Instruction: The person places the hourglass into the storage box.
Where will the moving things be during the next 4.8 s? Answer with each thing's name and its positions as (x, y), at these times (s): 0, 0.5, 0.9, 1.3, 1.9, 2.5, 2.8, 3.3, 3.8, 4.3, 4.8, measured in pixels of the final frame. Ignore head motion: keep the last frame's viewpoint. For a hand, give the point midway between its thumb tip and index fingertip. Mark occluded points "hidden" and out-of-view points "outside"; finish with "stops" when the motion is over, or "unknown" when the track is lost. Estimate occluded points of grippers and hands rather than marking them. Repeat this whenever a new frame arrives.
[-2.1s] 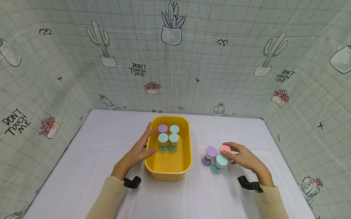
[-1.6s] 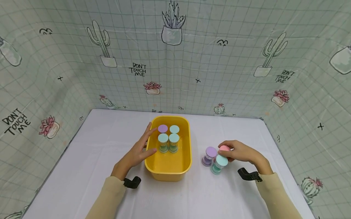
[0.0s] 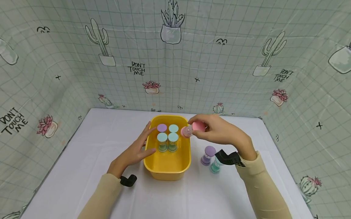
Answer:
pink hourglass: (192, 129) (173, 139) (166, 146) (163, 152) stops
right hand: (194, 129) (173, 138) (164, 147) (161, 152) (160, 152) (160, 152) (160, 153) (159, 153) (160, 150) (180, 135) (200, 143)

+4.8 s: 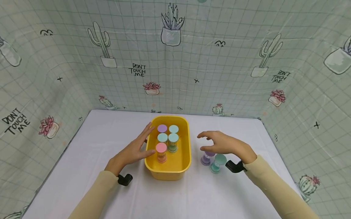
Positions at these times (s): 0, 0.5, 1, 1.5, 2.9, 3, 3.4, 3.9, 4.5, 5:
purple hourglass: (207, 158) (207, 158) (207, 155) (207, 155) (200, 135) (197, 134) (183, 138) (174, 147) (173, 152) (174, 152)
right hand: (200, 143) (203, 151) (205, 154) (206, 154) (198, 134) (195, 134) (181, 138) (172, 148) (171, 153) (172, 147)

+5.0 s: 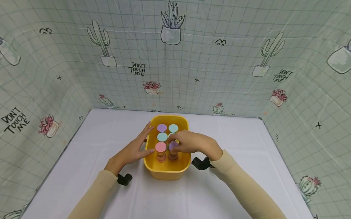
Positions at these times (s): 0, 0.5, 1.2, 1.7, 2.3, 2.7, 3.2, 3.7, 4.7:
mint green hourglass: (217, 165) (217, 165) (217, 165) (219, 163) (219, 163) (218, 164) (216, 158) (211, 144) (186, 145)
right hand: (172, 146) (202, 143) (214, 160) (215, 163) (214, 162) (214, 162) (211, 157) (205, 144) (180, 146)

